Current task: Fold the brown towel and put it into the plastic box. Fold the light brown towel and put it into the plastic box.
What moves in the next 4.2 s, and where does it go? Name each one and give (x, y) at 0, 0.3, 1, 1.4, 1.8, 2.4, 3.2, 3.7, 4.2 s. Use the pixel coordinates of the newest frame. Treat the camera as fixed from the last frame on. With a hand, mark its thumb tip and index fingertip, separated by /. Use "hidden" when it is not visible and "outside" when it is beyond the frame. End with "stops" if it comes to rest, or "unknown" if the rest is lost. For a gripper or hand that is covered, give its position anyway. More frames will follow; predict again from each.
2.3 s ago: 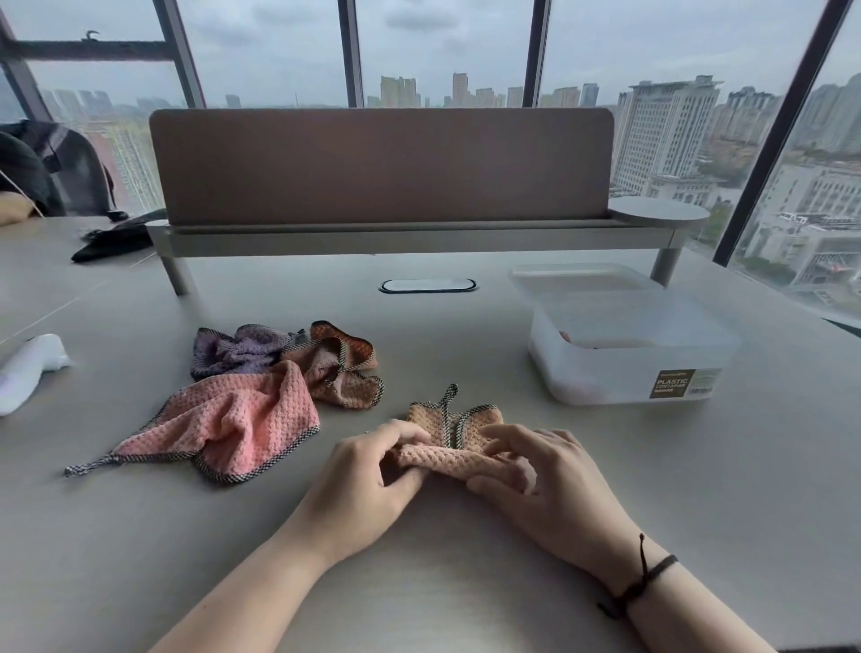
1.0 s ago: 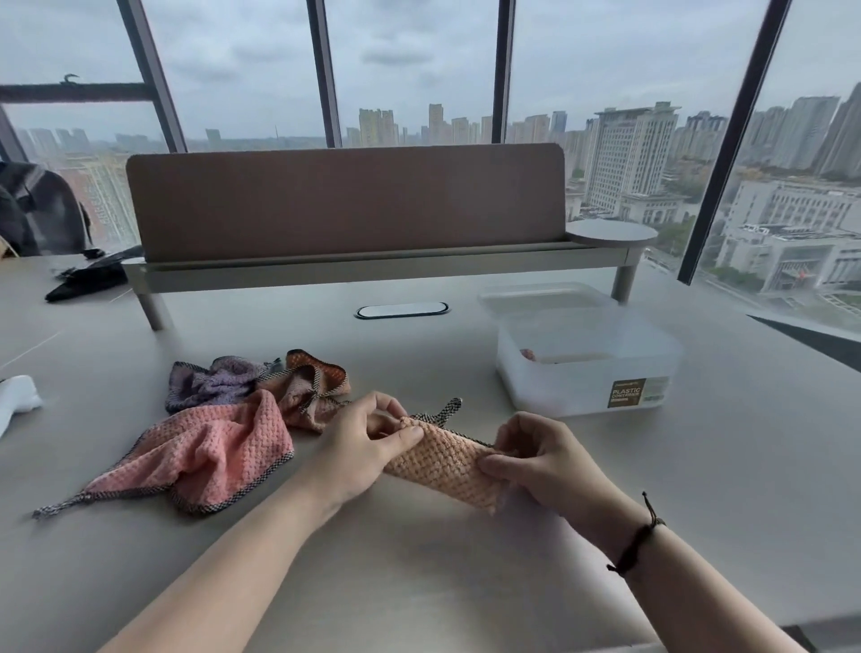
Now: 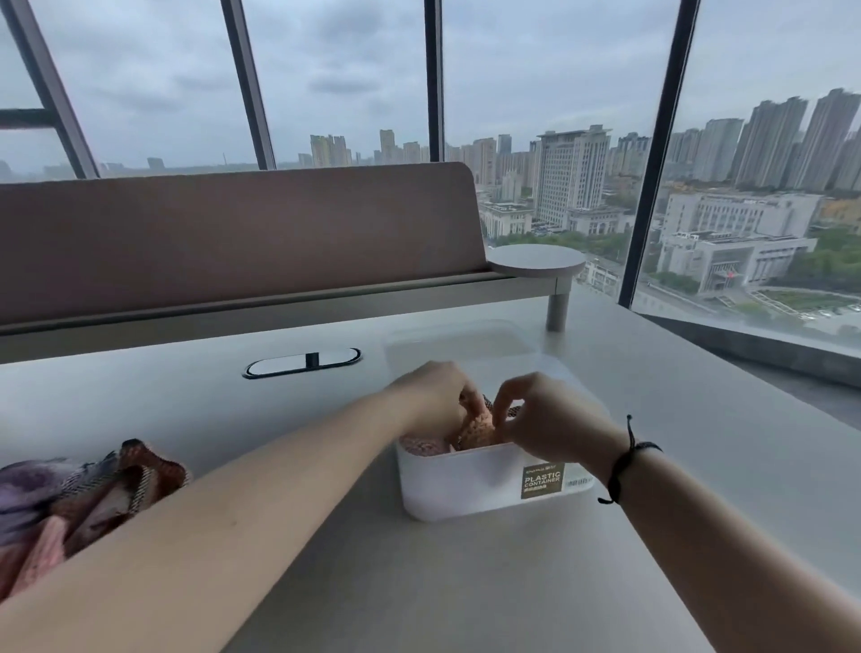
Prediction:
brown towel: (474, 428) (395, 444) (401, 454) (391, 457) (365, 422) stops
light brown towel: (124, 487) (124, 487) (124, 487) (124, 487) (124, 487) (143, 523) (197, 556) (189, 597) (247, 540)
translucent plastic box: (491, 451) (410, 474) (408, 467) (380, 458) (380, 436) (351, 449) stops
left hand: (462, 412)/(487, 418) (387, 411)/(410, 415) (390, 449)/(391, 454) (380, 455)/(398, 454) (323, 397)/(326, 375) (89, 602)/(134, 563) (106, 614)/(131, 581) (190, 628)/(158, 605) outside
right hand: (498, 419)/(494, 423) (423, 437)/(415, 443) (410, 456)/(427, 455) (373, 442)/(418, 493) (391, 407)/(432, 455) (69, 645)/(104, 569) (183, 625)/(201, 594) (220, 609)/(230, 609) (336, 427)/(346, 419)

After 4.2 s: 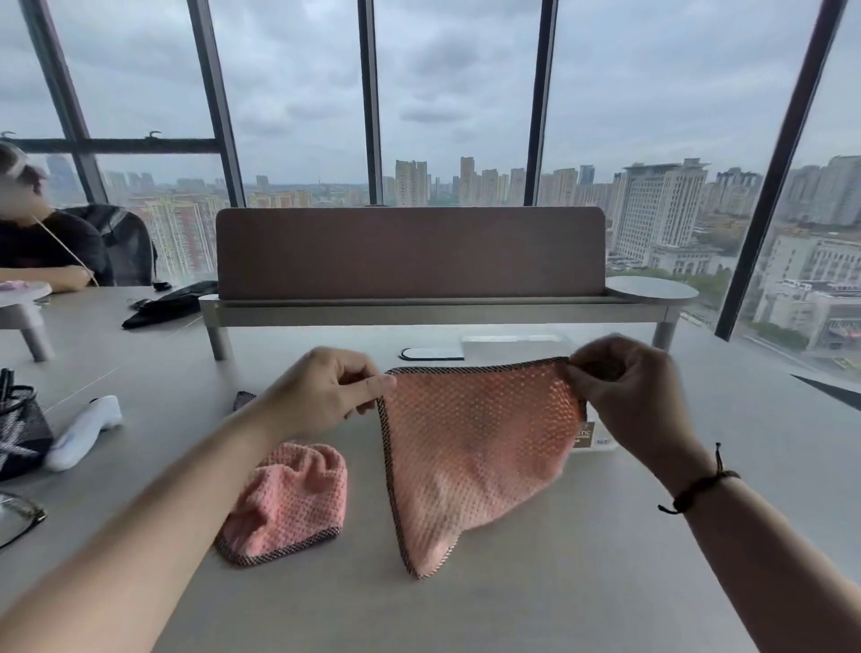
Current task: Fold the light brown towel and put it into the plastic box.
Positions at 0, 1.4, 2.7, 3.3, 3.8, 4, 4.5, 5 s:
light brown towel: (471, 444) (466, 518) (463, 511) (466, 524) (468, 534) (466, 540) (460, 540) (435, 568)
left hand: (394, 381)/(381, 403) (384, 537)/(376, 538) (460, 613)/(470, 542) (400, 469)/(390, 470) (378, 492)/(392, 483) (364, 521)/(389, 521) (397, 550)/(392, 561) (445, 527)/(454, 489)
right hand: (561, 371)/(572, 365) (551, 534)/(558, 535) (475, 604)/(464, 522) (520, 472)/(530, 469) (550, 495)/(524, 476) (553, 522)/(536, 519) (514, 513)/(517, 492) (462, 492)/(429, 468)

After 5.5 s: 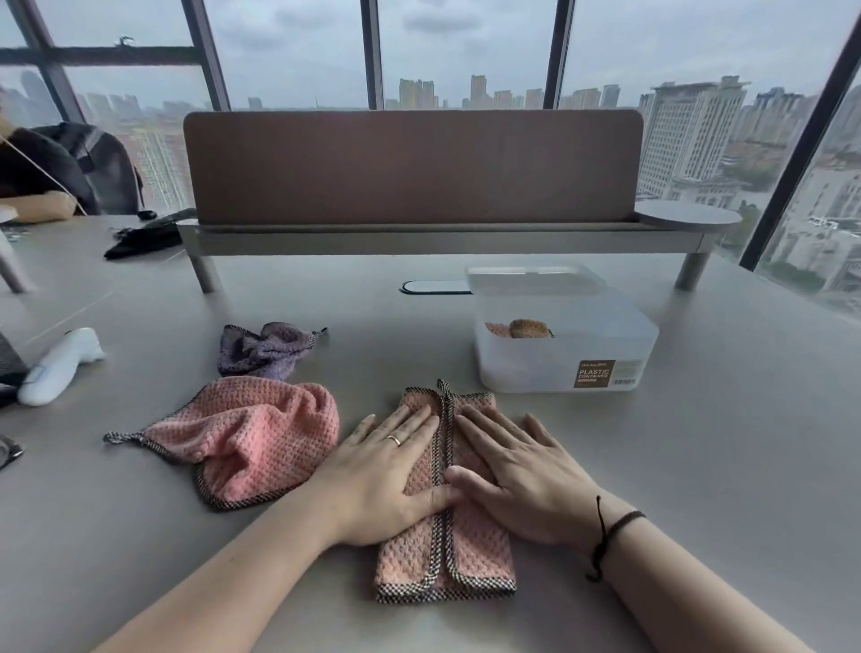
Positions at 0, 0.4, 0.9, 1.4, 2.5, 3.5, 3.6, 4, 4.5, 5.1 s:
light brown towel: (445, 495) (449, 490) (446, 485) (449, 490) (455, 464) (453, 455) (454, 455) (453, 450) (452, 465) (452, 459)
left hand: (459, 490)/(439, 409) (462, 471)/(438, 401) (442, 536)/(449, 461) (428, 610)/(421, 562) (435, 480)/(428, 462) (445, 537)/(466, 484) (434, 523)/(455, 476) (418, 481)/(430, 457) (414, 473)/(410, 448) (455, 529)/(471, 461)
right hand: (451, 469)/(457, 405) (451, 477)/(447, 404) (505, 538)/(461, 498) (516, 555)/(483, 532) (494, 499)/(495, 459) (472, 515)/(471, 509) (479, 501)/(480, 501) (495, 495)/(490, 470) (487, 473)/(498, 450) (470, 515)/(451, 460)

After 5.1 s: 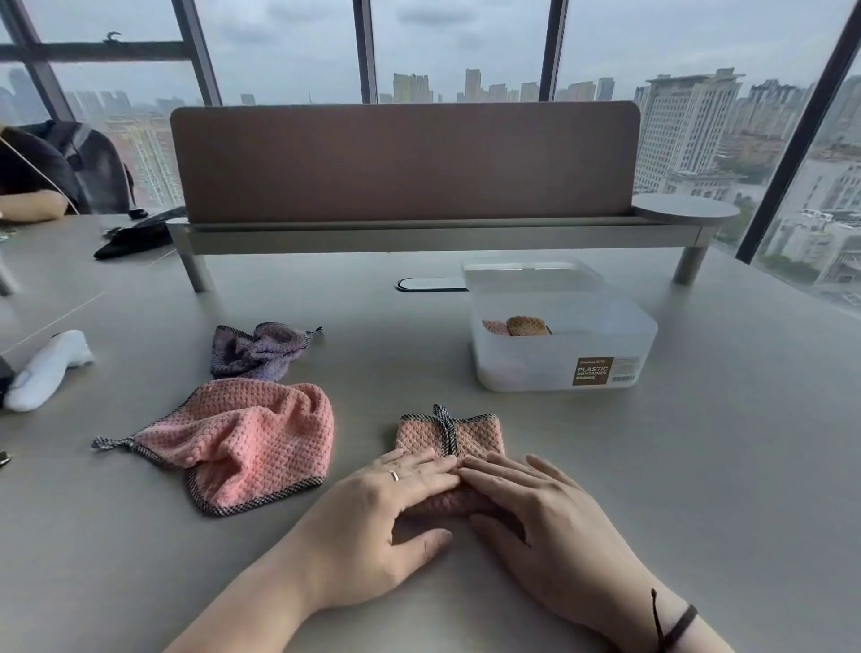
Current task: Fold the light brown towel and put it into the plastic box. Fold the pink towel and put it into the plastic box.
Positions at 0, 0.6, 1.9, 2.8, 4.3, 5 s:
light brown towel: (449, 460) (453, 460) (487, 455) (589, 322) (574, 326) (574, 326)
pink towel: (242, 439) (242, 439) (242, 439) (242, 439) (242, 439) (264, 421)
left hand: (453, 533)/(469, 462) (415, 475)/(422, 450) (471, 445)/(440, 423) (578, 298)/(589, 299) (417, 343)/(437, 342) (308, 463)/(321, 442)
right hand: (468, 518)/(448, 462) (487, 516)/(480, 465) (530, 467)/(548, 464) (613, 319)/(627, 322) (430, 365)/(423, 362) (332, 428)/(364, 454)

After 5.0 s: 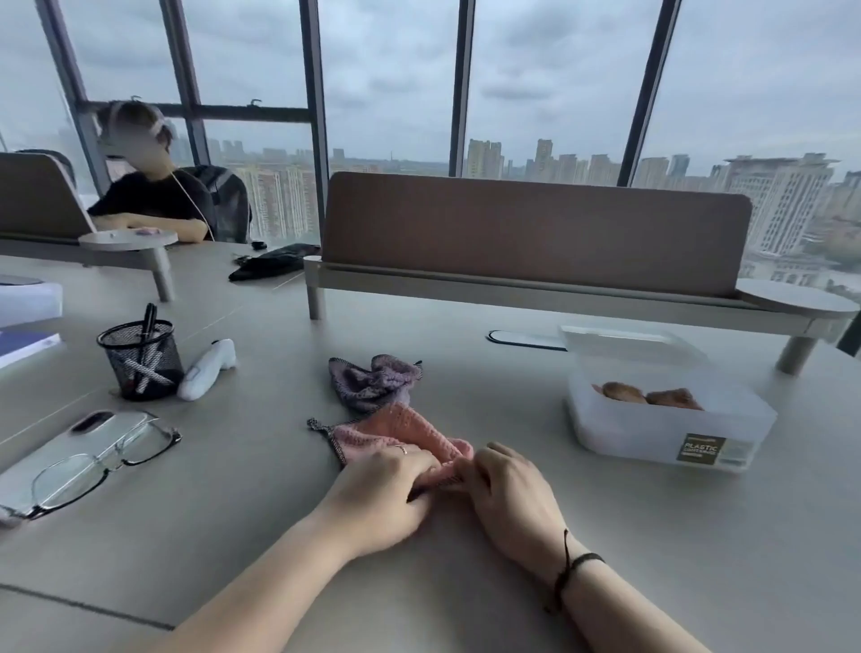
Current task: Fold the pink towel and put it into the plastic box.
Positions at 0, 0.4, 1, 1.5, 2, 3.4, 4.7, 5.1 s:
pink towel: (397, 442) (553, 478) (636, 452) (557, 549) (550, 532) (544, 550) (563, 529) (566, 516)
left hand: (436, 487)/(445, 470) (474, 431)/(493, 410) (532, 366)/(520, 352) (488, 441)/(449, 463) (467, 432)/(466, 427) (457, 472)/(460, 469) (548, 538)/(541, 494) (557, 607)/(540, 569)
right hand: (459, 459)/(483, 489) (586, 444)/(611, 460) (808, 359)/(785, 374) (610, 457)/(618, 465) (619, 447)/(619, 442) (609, 521)/(625, 523) (589, 495)/(600, 497) (556, 586)/(590, 583)

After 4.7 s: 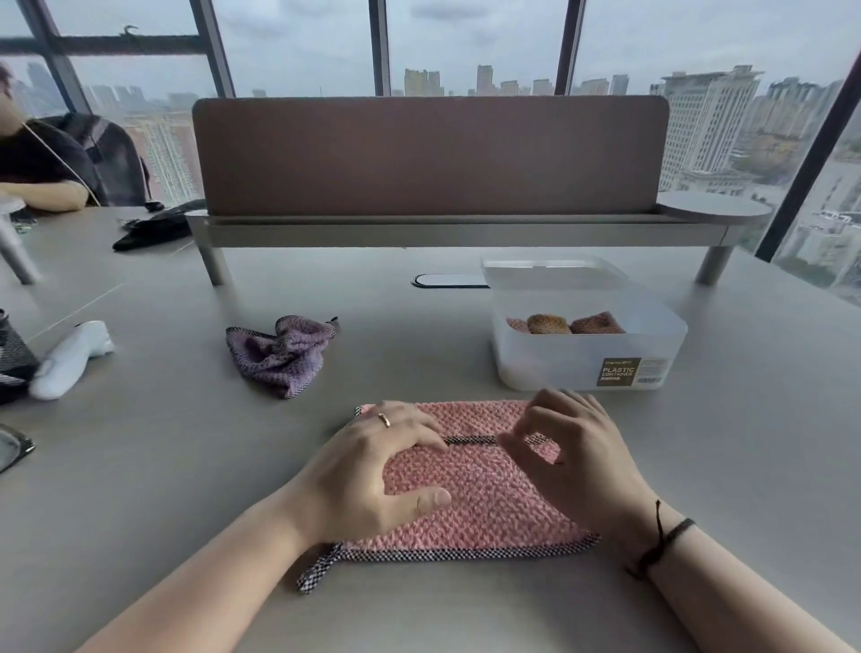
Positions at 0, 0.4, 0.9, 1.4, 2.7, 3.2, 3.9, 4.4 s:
pink towel: (464, 482) (465, 469) (461, 454) (452, 444) (444, 446) (444, 448) (441, 446) (446, 432)
left hand: (452, 492)/(447, 446) (459, 564)/(444, 526) (401, 479)/(413, 468) (374, 445)/(364, 430) (420, 413)/(415, 374) (448, 492)/(446, 411) (421, 441)/(427, 433) (435, 535)/(425, 485)
right hand: (493, 441)/(507, 439) (460, 541)/(497, 530) (497, 508)/(508, 499) (540, 447)/(545, 432) (458, 546)/(453, 482) (463, 540)/(450, 462) (503, 534)/(478, 496) (503, 472)/(502, 474)

